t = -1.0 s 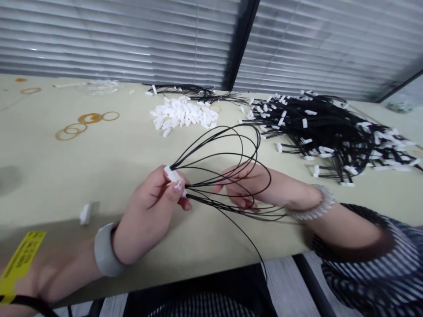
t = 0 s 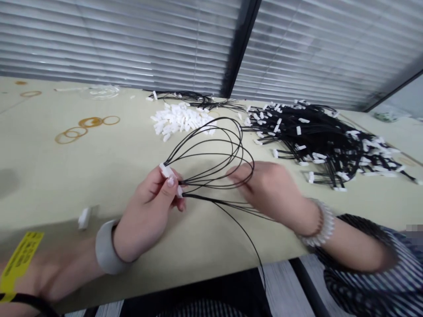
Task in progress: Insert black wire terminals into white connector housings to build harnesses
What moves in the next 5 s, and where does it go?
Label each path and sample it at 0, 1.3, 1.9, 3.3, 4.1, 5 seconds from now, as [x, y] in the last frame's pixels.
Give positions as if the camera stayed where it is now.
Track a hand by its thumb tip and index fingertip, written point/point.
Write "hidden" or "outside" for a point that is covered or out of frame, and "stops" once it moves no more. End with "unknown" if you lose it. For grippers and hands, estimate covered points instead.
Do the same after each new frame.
black wire harness with white connectors: [209, 166] [205, 175] [203, 177] [208, 172] stops
left hand: [178, 174]/[183, 184] [189, 177]/[191, 190] [189, 181]/[191, 193] [183, 177]/[185, 190] stops
right hand: [236, 178]/[233, 183] [212, 172]/[212, 184] [205, 176]/[220, 188] [263, 180]/[258, 189] [280, 175]/[285, 182] [297, 120]/[281, 105]

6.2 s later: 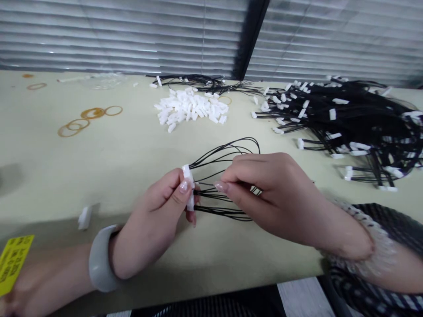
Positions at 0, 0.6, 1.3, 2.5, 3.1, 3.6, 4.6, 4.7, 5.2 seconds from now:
black wire harness with white connectors: [213, 183] [212, 184] [225, 182] [213, 195] [213, 199] [213, 206] [215, 215] [215, 215] [220, 223]
left hand: [194, 177]/[196, 200] [193, 177]/[194, 202] [190, 177]/[195, 190] [199, 182]/[197, 203] [199, 183]/[198, 205] [202, 183]/[197, 210] [204, 187]/[200, 208] [205, 187]/[199, 211] [211, 193]/[205, 213]
right hand: [225, 185]/[230, 198] [229, 184]/[229, 196] [356, 69]/[351, 66] [229, 188]/[222, 198] [229, 188]/[224, 201] [219, 194]/[225, 202] [218, 193]/[225, 203] [216, 194]/[225, 203] [213, 192]/[217, 202]

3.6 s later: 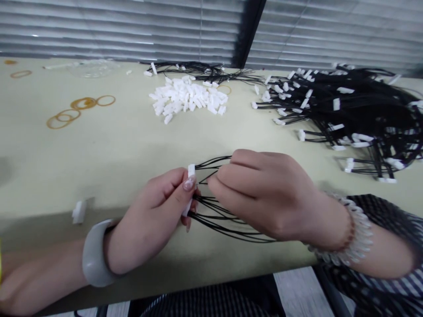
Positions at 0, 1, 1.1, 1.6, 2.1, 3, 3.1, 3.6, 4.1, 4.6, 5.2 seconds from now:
black wire harness with white connectors: [211, 201] [213, 209] [214, 209] [219, 217] [222, 220] [223, 160] [220, 159] [229, 164] [227, 165] [219, 161] [227, 171]
left hand: [200, 177]/[195, 204] [202, 181]/[198, 202] [203, 181]/[197, 205] [210, 187]/[204, 208] [210, 189]/[205, 207] [179, 163]/[184, 174] [178, 162]/[183, 173] [183, 163]/[184, 172] [183, 163]/[182, 176] [173, 159]/[177, 169] [181, 161]/[182, 175]
right hand: [218, 188]/[224, 196] [217, 187]/[224, 197] [215, 188]/[224, 197] [212, 186]/[215, 195] [217, 179]/[213, 192] [260, 160]/[266, 169] [240, 186]/[234, 196] [217, 204]/[198, 209] [208, 204]/[177, 192] [268, 123]/[252, 121] unknown

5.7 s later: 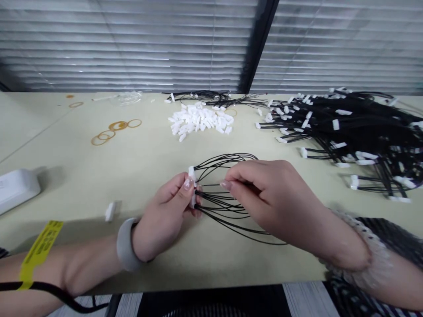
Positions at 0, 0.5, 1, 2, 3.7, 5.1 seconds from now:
black wire harness with white connectors: [218, 190] [216, 191] [216, 198] [217, 174] [213, 187] [209, 197]
left hand: [201, 179]/[199, 191] [202, 182]/[202, 193] [203, 181]/[207, 197] unknown
right hand: [232, 183]/[234, 196] [230, 184]/[227, 194] [216, 184]/[212, 193] [226, 201]/[247, 216] unknown

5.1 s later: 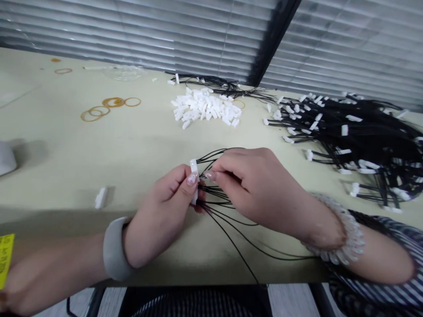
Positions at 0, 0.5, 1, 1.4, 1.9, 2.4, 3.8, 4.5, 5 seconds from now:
black wire harness with white connectors: [215, 192] [214, 197] [226, 180] [227, 179] [236, 179] [241, 204] [218, 205] [220, 211] [253, 205]
left hand: [198, 174]/[204, 187] [200, 176]/[202, 194] [196, 170]/[201, 184] [194, 171]/[197, 183] [192, 167]/[195, 180] [198, 174]/[201, 190] [205, 185]/[205, 205] [207, 188]/[205, 213] [211, 187]/[207, 201]
right hand: [217, 172]/[219, 186] [210, 178]/[215, 190] [260, 220]/[265, 223] [268, 237]/[251, 203] [287, 281]/[245, 252] unknown

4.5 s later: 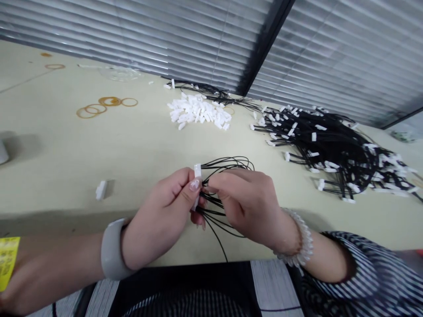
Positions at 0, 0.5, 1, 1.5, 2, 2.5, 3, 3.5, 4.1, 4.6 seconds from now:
black wire harness with white connectors: [215, 195] [241, 187] [246, 198] [251, 189] [235, 191] [240, 188] [219, 188] [216, 191] [216, 191] [218, 198]
left hand: [204, 176]/[202, 198] [209, 173]/[204, 187] [217, 184]/[211, 194] [174, 243]/[216, 203] [216, 192]/[210, 193] [204, 171]/[203, 187] [201, 170]/[201, 186] [202, 170]/[203, 186] [203, 169]/[201, 188] [206, 172]/[202, 191]
right hand: [222, 187]/[210, 194] [290, 266]/[273, 257] [265, 171]/[260, 169] [255, 151]/[257, 154] [262, 176]/[260, 190] [333, 143]/[315, 154] [227, 177]/[226, 188] [223, 179]/[224, 193] [221, 179]/[220, 192] [217, 178]/[226, 195]

